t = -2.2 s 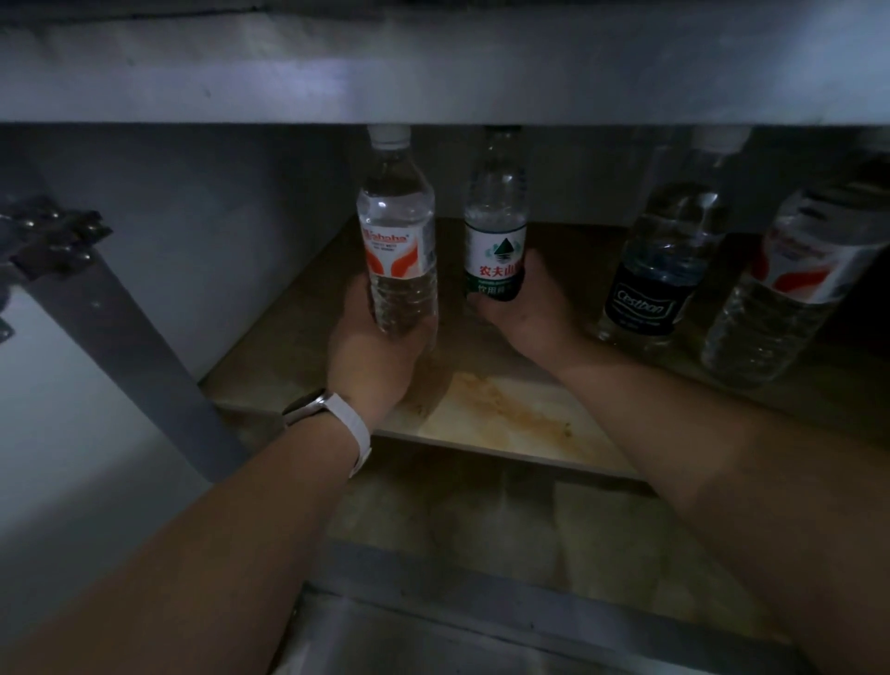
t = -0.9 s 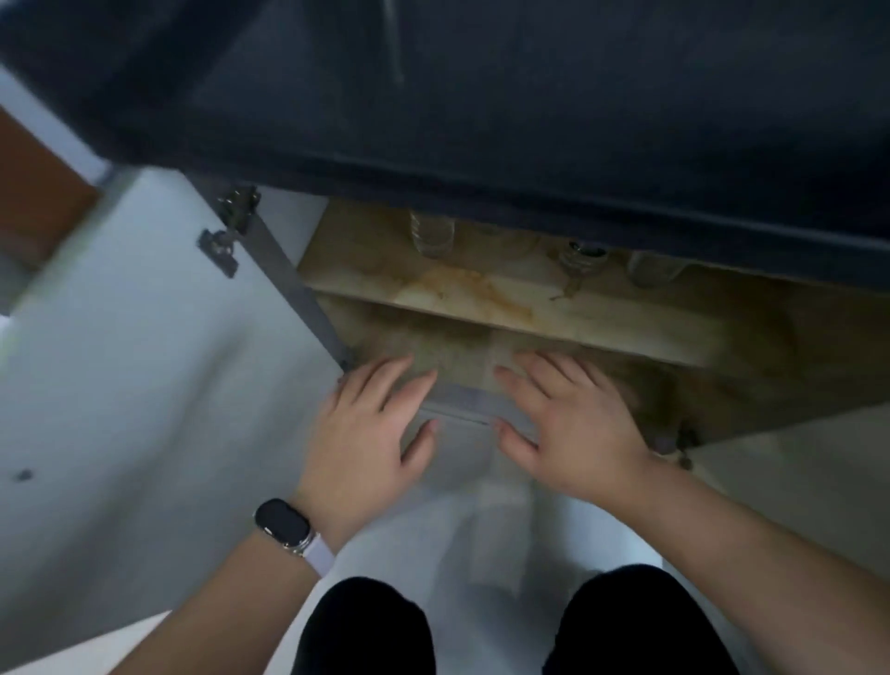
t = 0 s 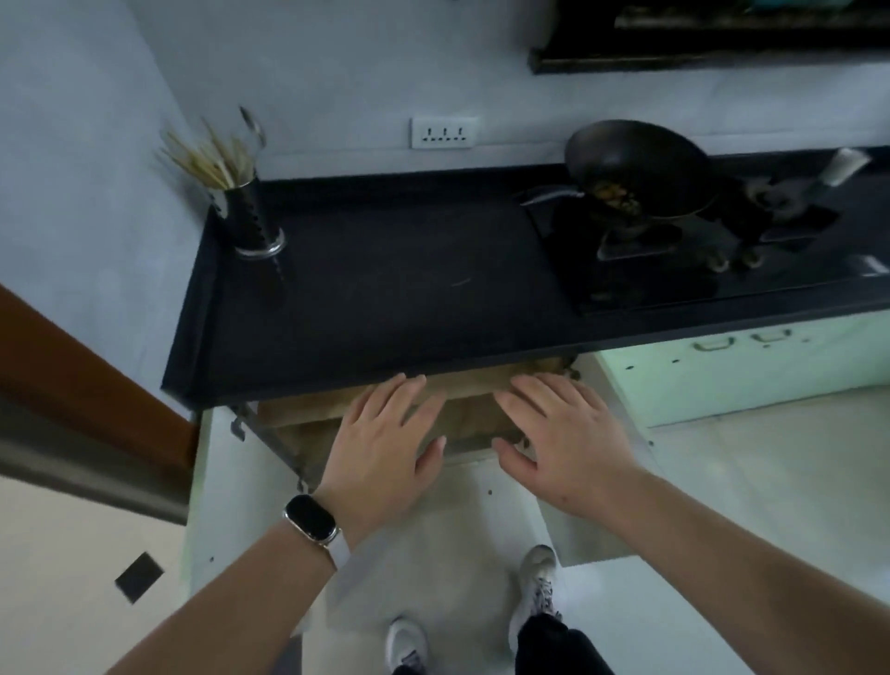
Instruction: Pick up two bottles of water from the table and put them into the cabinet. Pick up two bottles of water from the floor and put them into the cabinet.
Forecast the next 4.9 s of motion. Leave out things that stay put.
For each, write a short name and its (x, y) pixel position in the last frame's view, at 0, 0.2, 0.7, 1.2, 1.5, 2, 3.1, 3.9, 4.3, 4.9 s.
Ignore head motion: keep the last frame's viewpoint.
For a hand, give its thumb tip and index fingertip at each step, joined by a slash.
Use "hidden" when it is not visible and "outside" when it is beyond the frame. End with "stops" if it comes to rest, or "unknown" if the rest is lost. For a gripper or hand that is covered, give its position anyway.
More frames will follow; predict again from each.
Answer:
left hand: (436, 438)/(434, 399) (500, 435)/(498, 390) (779, 440)/(767, 391) outside outside outside outside outside outside outside
right hand: (498, 438)/(506, 402) (570, 447)/(575, 407) (887, 474)/(871, 431) outside outside outside outside outside outside outside

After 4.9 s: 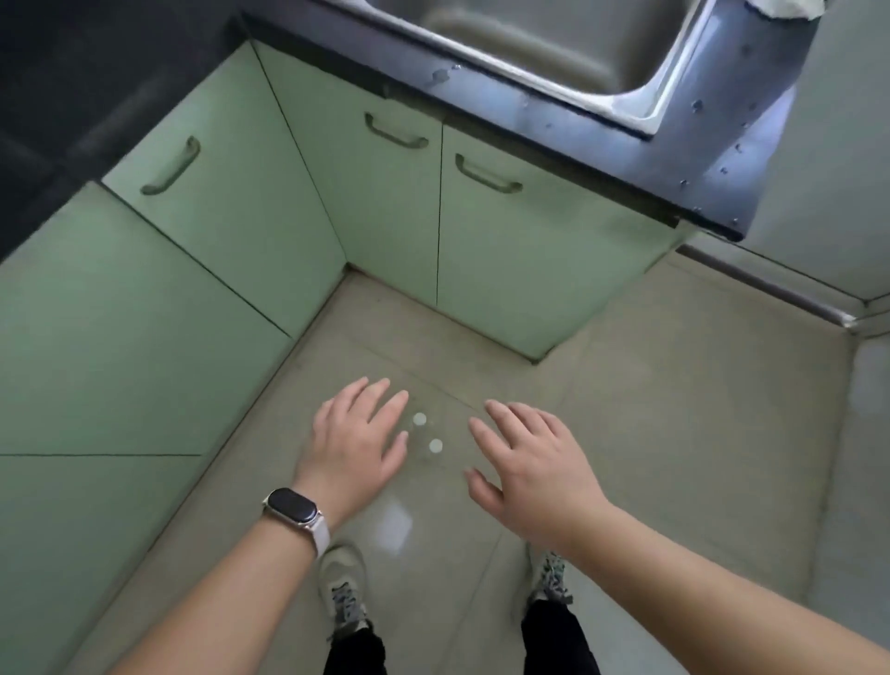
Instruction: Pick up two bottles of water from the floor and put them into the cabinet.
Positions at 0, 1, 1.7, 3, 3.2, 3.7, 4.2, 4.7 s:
clear water bottle with red and white label: (419, 425) (419, 425) (409, 417) (143, 377) (47, 367) outside hidden hidden
clear water bottle with red and white label: (435, 451) (435, 451) (450, 435) (414, 391) (393, 360) hidden hidden hidden
left hand: (401, 435)/(398, 407) (421, 443)/(404, 417) (422, 430)/(405, 413) (121, 448)/(55, 330) outside unknown
right hand: (472, 472)/(482, 431) (434, 466)/(447, 430) (441, 448)/(451, 423) (378, 466)/(421, 334) (349, 474)/(397, 277) unknown

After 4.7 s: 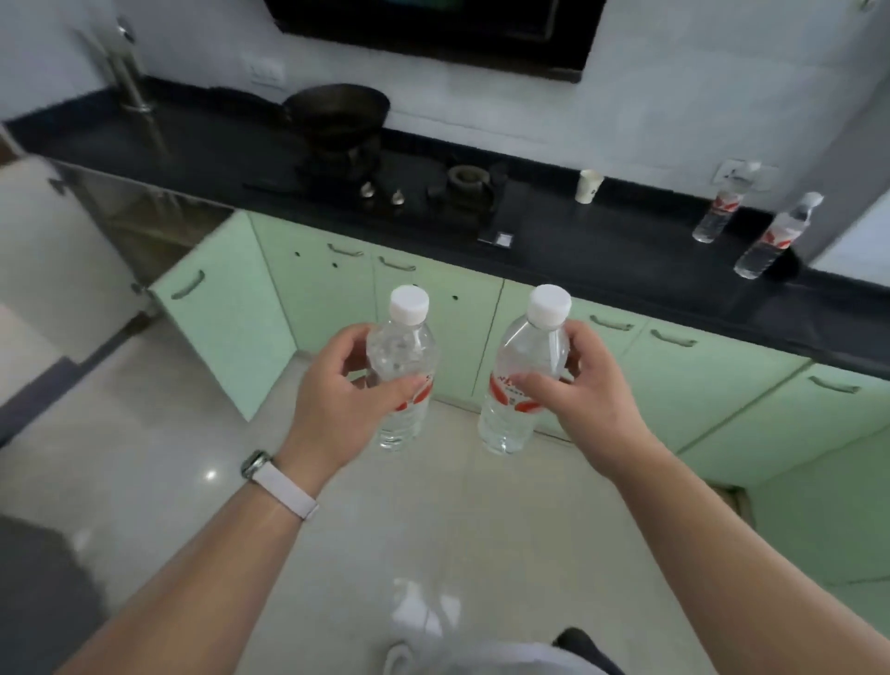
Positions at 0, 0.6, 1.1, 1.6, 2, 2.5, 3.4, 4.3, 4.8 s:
clear water bottle with red and white label: (402, 369) (196, 348) (176, 248) (13, 279) outside outside outside (7, 182) (97, 218)
clear water bottle with red and white label: (524, 372) (311, 314) (268, 224) (121, 241) outside outside outside (51, 190) (131, 218)
left hand: (428, 379)/(398, 339) (224, 354)/(181, 323) (196, 257)/(151, 235) (43, 288)/outside outside outside outside (27, 192)/(23, 186) (106, 224)/(102, 216)
right hand: (517, 377)/(532, 338) (303, 321)/(310, 285) (257, 230)/(261, 203) (110, 248)/(112, 220) outside outside outside (43, 194)/(77, 189) (123, 220)/(143, 213)

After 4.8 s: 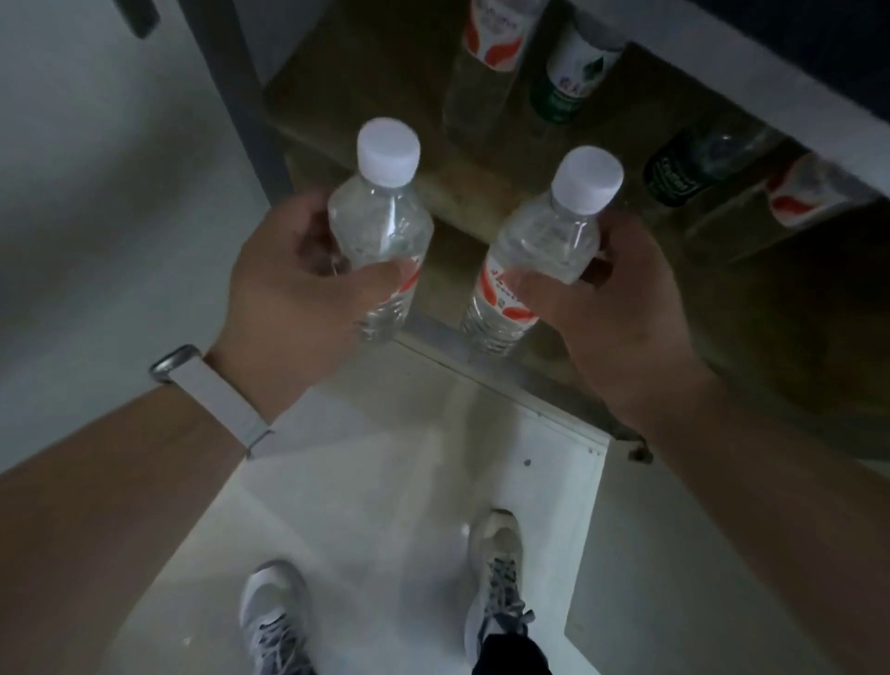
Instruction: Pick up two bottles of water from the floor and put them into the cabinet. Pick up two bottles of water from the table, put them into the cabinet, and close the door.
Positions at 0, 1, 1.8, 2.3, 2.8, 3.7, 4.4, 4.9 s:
clear water bottle with red and white label: (380, 237) (426, 58) (430, 56) (432, 49) (434, 74) (434, 74) (434, 74) hidden
clear water bottle with red and white label: (535, 257) (572, 118) (574, 89) (569, 97) (547, 154) (547, 154) (547, 154) hidden
left hand: (412, 264)/(374, 203) (462, 77)/(409, 22) (440, 135)/(395, 62) (437, 143)/(397, 78) (410, 318)/(390, 233) unknown
right hand: (507, 273)/(556, 214) (532, 135)/(602, 79) (510, 160)/(571, 114) (512, 172)/(555, 129) (550, 290)/(554, 230) unknown

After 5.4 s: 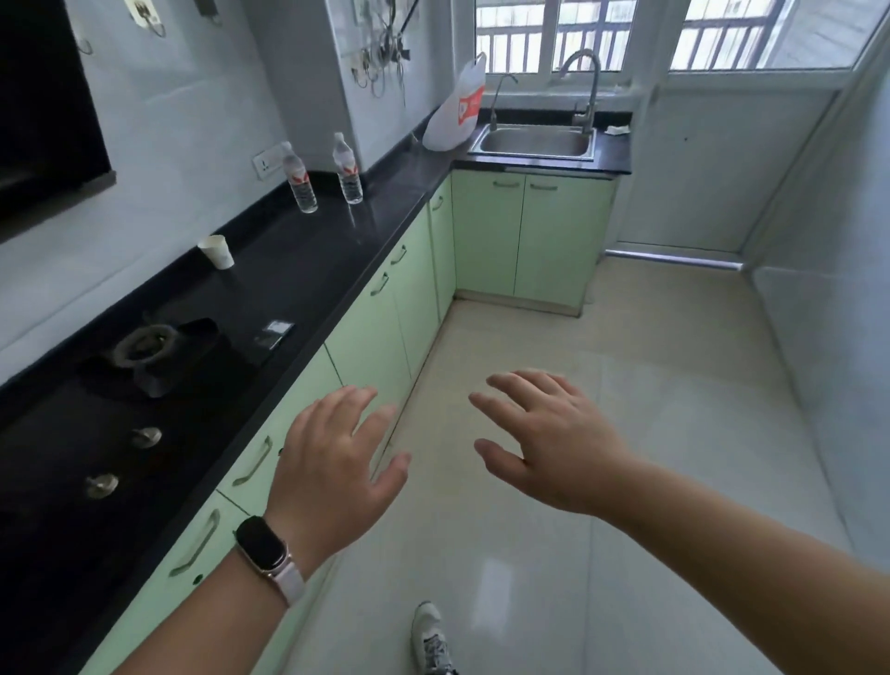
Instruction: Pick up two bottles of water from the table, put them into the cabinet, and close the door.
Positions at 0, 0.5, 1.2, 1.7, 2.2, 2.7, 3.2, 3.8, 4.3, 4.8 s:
left hand: (399, 451)/(382, 414) (380, 307)/(377, 286) (463, 200)/(453, 191) (461, 175)/(450, 171) (420, 158)/(412, 153) (386, 151)/(376, 151) (367, 144)/(353, 149) (316, 161)/(293, 164) stops
right hand: (481, 441)/(482, 400) (429, 296)/(438, 275) (500, 193)/(498, 184) (495, 161)/(490, 158) (450, 140)/(446, 138) (409, 135)/(405, 134) (384, 127)/(374, 129) (351, 146)/(345, 141) (347, 164)/(338, 156) (342, 160)/(339, 156)

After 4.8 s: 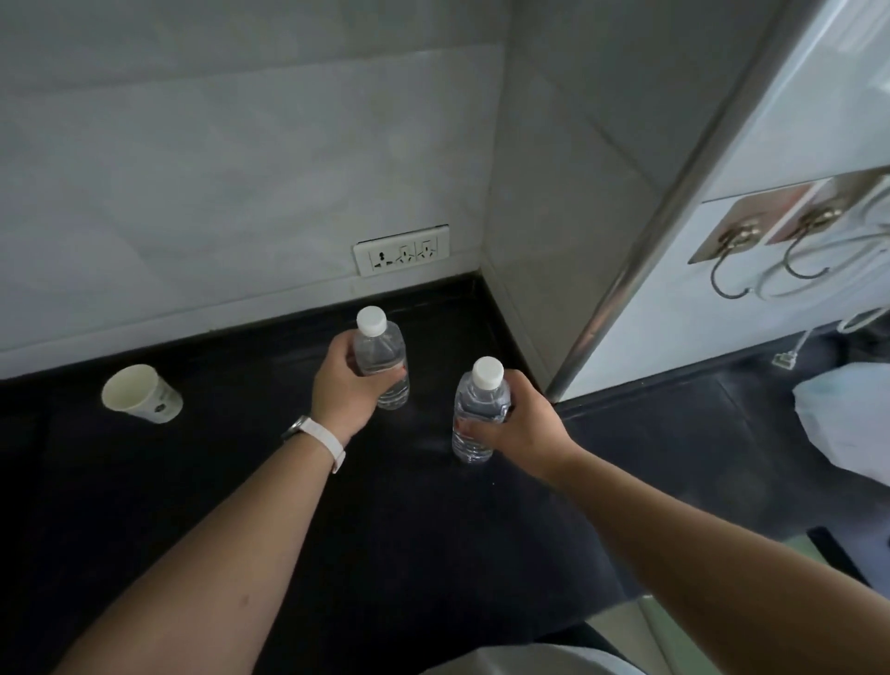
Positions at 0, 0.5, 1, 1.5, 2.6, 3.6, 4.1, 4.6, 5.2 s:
clear water bottle with red and white label: (381, 359) (343, 435) outside hidden hidden hidden hidden hidden hidden
clear water bottle with red and white label: (480, 411) (481, 420) outside outside hidden hidden hidden hidden hidden
left hand: (405, 370)/(371, 333) (389, 442)/(327, 408) outside unknown
right hand: (461, 427)/(484, 387) (476, 449)/(484, 389) outside unknown

